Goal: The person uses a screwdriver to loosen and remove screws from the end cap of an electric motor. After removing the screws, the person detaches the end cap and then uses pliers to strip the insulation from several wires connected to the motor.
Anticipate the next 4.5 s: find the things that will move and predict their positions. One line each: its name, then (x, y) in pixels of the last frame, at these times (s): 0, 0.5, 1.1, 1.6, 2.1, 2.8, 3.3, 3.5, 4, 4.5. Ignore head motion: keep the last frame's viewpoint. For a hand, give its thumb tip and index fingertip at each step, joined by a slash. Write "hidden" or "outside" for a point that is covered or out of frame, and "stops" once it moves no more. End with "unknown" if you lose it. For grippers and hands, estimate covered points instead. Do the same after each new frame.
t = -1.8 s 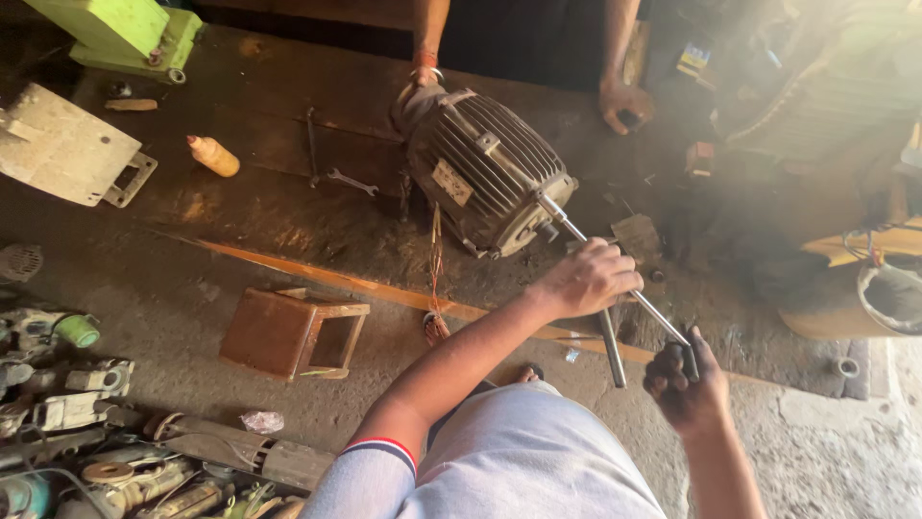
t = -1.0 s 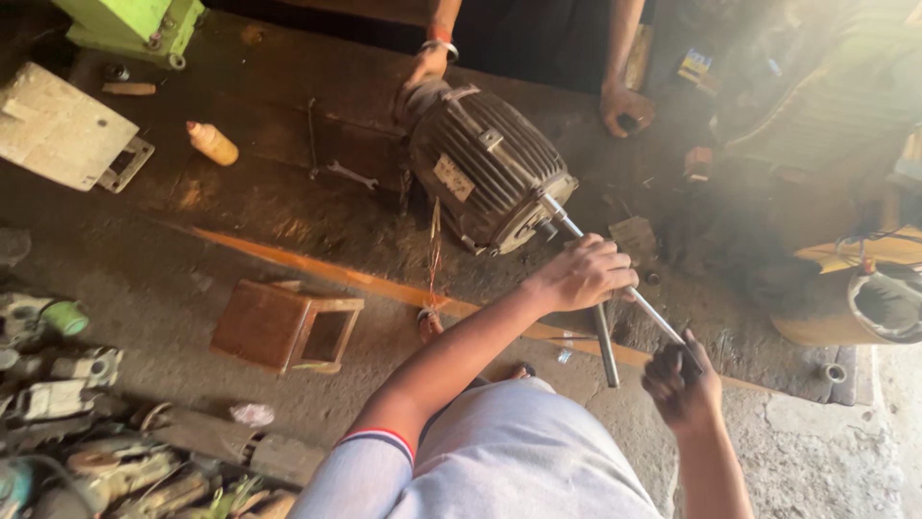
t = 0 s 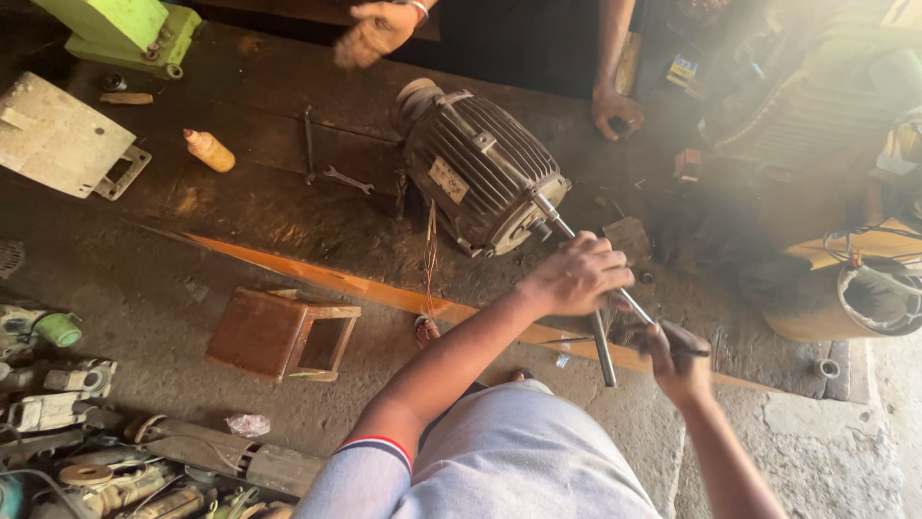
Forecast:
T-handle socket wrench: (619, 293) (607, 279) (605, 282) (644, 304) (652, 269) (657, 258) stops
metal-handled hammer: (599, 332) (599, 332) (599, 332) (599, 332) (599, 332) (716, 243) (573, 208) (623, 261) (602, 300) (588, 342)
left hand: (632, 317)/(628, 284) (737, 329)/(739, 301) (721, 333)/(733, 296) (665, 330)/(678, 288) (535, 209)/(534, 184) (547, 211)/(542, 188) (547, 199)/(545, 179) stops
right hand: (650, 329)/(641, 320) (678, 318)/(664, 304) (667, 328)/(643, 316) (671, 340)/(665, 339) (642, 324)/(650, 291) (654, 315)/(658, 313) (558, 286)/(593, 265) (585, 303)/(623, 291) (555, 345)/(571, 335) (522, 356)/(541, 346)

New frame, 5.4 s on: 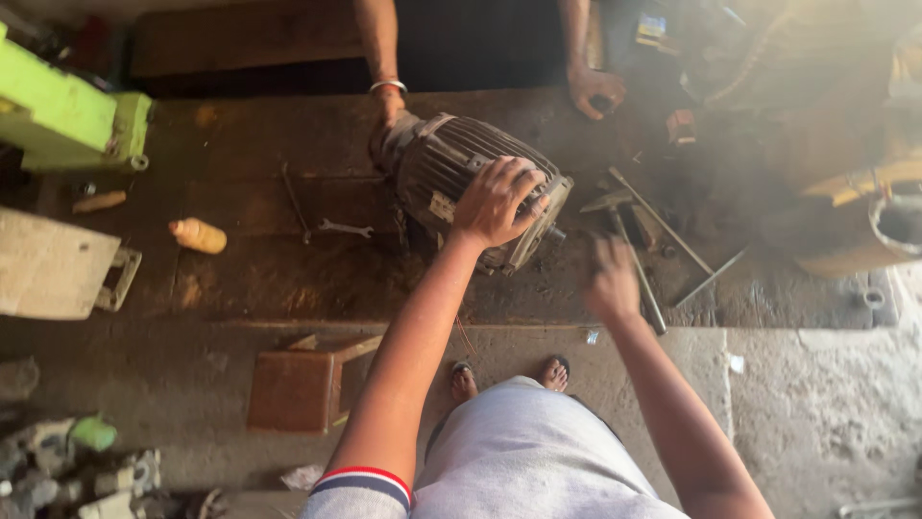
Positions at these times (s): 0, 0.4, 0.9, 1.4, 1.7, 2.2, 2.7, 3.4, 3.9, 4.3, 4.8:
left hand: (545, 199)/(537, 176) (547, 200)/(536, 180) (541, 190)/(532, 179) (530, 180)/(523, 168) (530, 181)/(523, 171) (534, 182)/(525, 169) (538, 185)/(531, 173) (534, 186)/(528, 175) (534, 186)/(527, 173) (532, 187)/(524, 170) (528, 190)/(520, 179)
right hand: (589, 266)/(601, 237) (552, 241)/(562, 238) (565, 226)/(546, 239) (547, 256)/(555, 248) (540, 247)/(545, 241) (553, 241)/(552, 232) (561, 246)/(561, 236) (551, 239)/(550, 240) (549, 236)/(548, 236) (543, 250)/(548, 232) (541, 258)/(543, 241)

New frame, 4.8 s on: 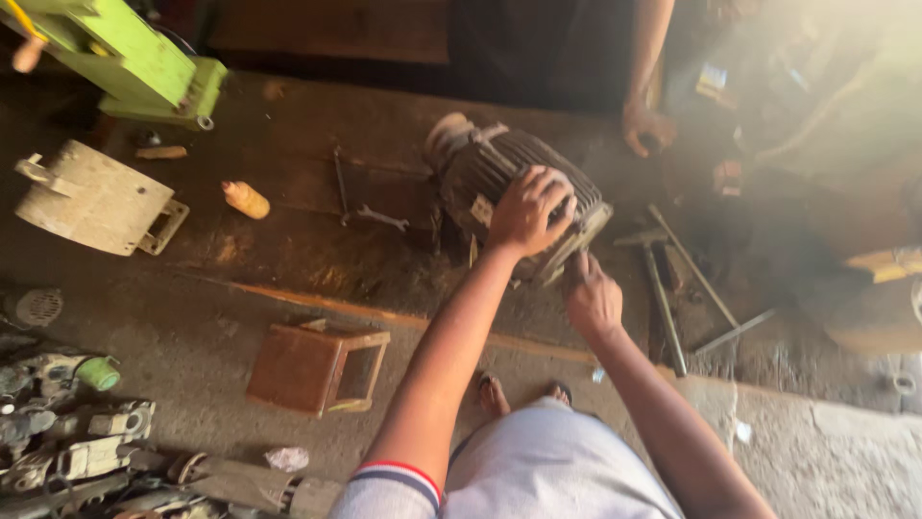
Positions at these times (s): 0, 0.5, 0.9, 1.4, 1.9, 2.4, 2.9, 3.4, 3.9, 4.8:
long green-handled screwdriver: hidden hidden (497, 41) (497, 41) (715, 213) (673, 338) (663, 327) (663, 325) (665, 323) (642, 324)
finned electric motor: (513, 195) (516, 196) (547, 198) (563, 185) stops
left hand: (572, 202)/(566, 190) (566, 196)/(560, 188) (549, 169)/(535, 153) (528, 179)/(524, 156) (582, 262)/(567, 207) (585, 257)/(572, 200) (582, 254)/(570, 197) (581, 255)/(569, 196) stops
right hand: (570, 273)/(575, 257) (573, 259)/(563, 270) (608, 307)/(618, 290) (592, 169)/(574, 160) (697, 298)/(703, 256) (680, 383)/(677, 353) (677, 381)/(670, 348) (676, 381)/(667, 350) (679, 378)/(669, 345) (667, 362)/(652, 352)

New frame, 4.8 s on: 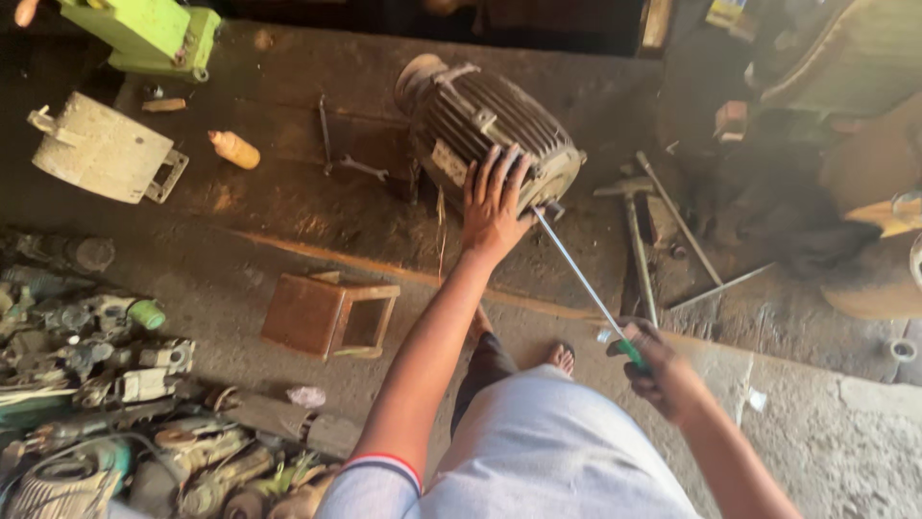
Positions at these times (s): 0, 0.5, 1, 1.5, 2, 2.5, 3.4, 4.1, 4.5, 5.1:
long green-handled screwdriver: (592, 293) (606, 274) (599, 290) (606, 283) (603, 285) (594, 290) (596, 283) (682, 208) (638, 244) (638, 244)
short teal-handled screwdriver: hidden hidden hidden hidden hidden hidden (588, 28) (588, 28) (604, 97) (631, 214)
left hand: (543, 214)/(527, 156) (543, 215)/(527, 155) (540, 214)/(528, 155) (541, 215)/(528, 156) (541, 215)/(527, 155) (540, 213)/(524, 154) (538, 218)/(524, 155) (527, 210)/(516, 158) (522, 220)/(514, 168) (568, 255)/(557, 244)
right hand: (633, 333)/(622, 323) (646, 329)/(645, 309) (634, 338)/(634, 314) (647, 332)/(644, 308) (635, 337)/(634, 307) (631, 334)/(631, 306) (637, 321)/(626, 302) (666, 261)/(694, 232) (590, 200)/(592, 165) (619, 248)/(648, 238)

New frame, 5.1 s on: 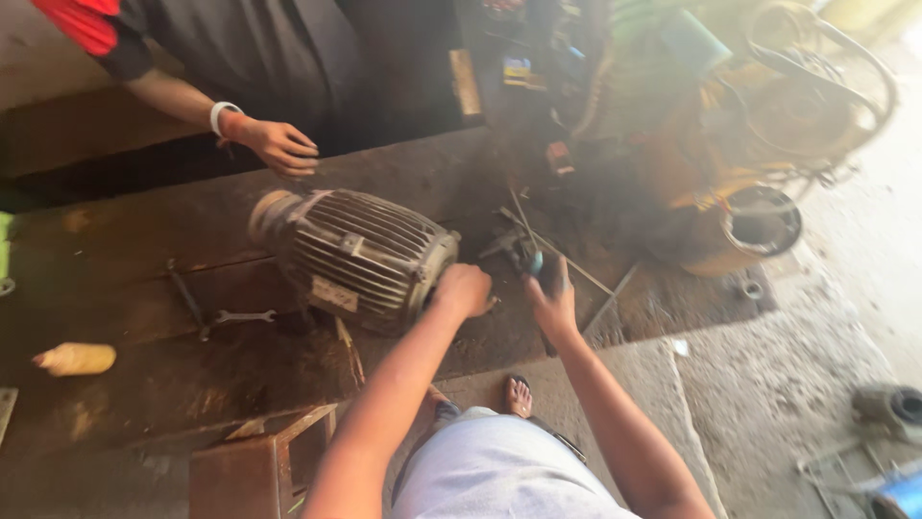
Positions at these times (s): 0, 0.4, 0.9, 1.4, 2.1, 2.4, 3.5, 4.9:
short teal-handled screwdriver: (530, 258) (555, 323) (555, 342) (538, 334) (544, 320) (543, 315) (531, 326) (525, 319)
left hand: (487, 299)/(473, 294) (481, 288)/(469, 284) (478, 331)/(474, 318) (472, 315)/(493, 295) (470, 317)/(496, 299) (470, 318)/(492, 296) (485, 316)/(489, 305) (485, 318)/(493, 303)
right hand: (527, 277)/(544, 258) (531, 318)/(541, 303) (529, 342)/(527, 325) (515, 336)/(518, 319) (512, 332)/(515, 313) (510, 330)/(511, 313) (521, 328)/(521, 312) (521, 305)/(512, 315)

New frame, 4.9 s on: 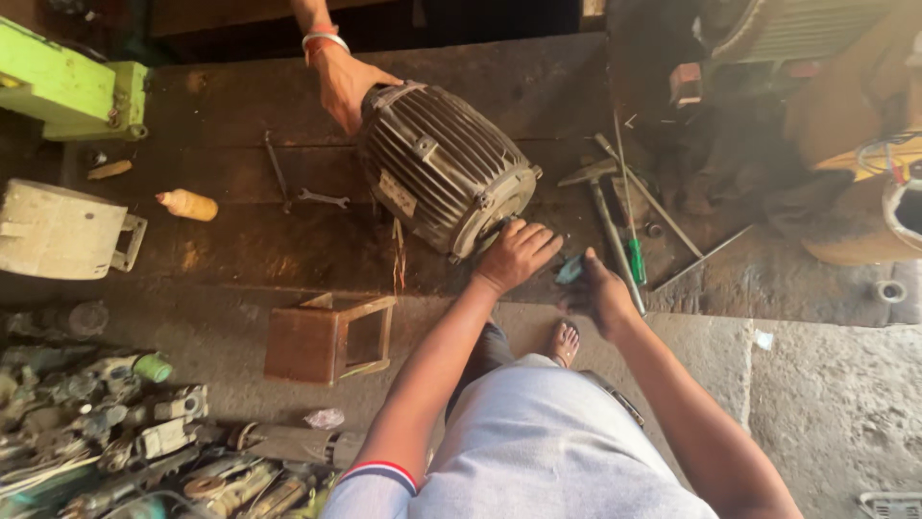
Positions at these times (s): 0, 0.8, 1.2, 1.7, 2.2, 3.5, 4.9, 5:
short teal-handled screwdriver: (568, 268) (566, 271) (564, 272) (557, 252) (567, 275) (564, 249) (563, 266) (562, 256)
left hand: (544, 258)/(557, 244) (545, 257)/(558, 243) (546, 256)/(556, 243) (543, 254)/(548, 245) (549, 256)/(560, 241) (543, 250)/(549, 237) (466, 177)/(483, 150) (466, 176)/(484, 150)
right hand: (586, 255)/(576, 263) (593, 259)/(583, 267) (581, 259)/(587, 264) (558, 248)/(566, 236) (566, 269)/(575, 259) (571, 280)/(562, 237) (567, 246)/(556, 244) (561, 245)/(561, 233)

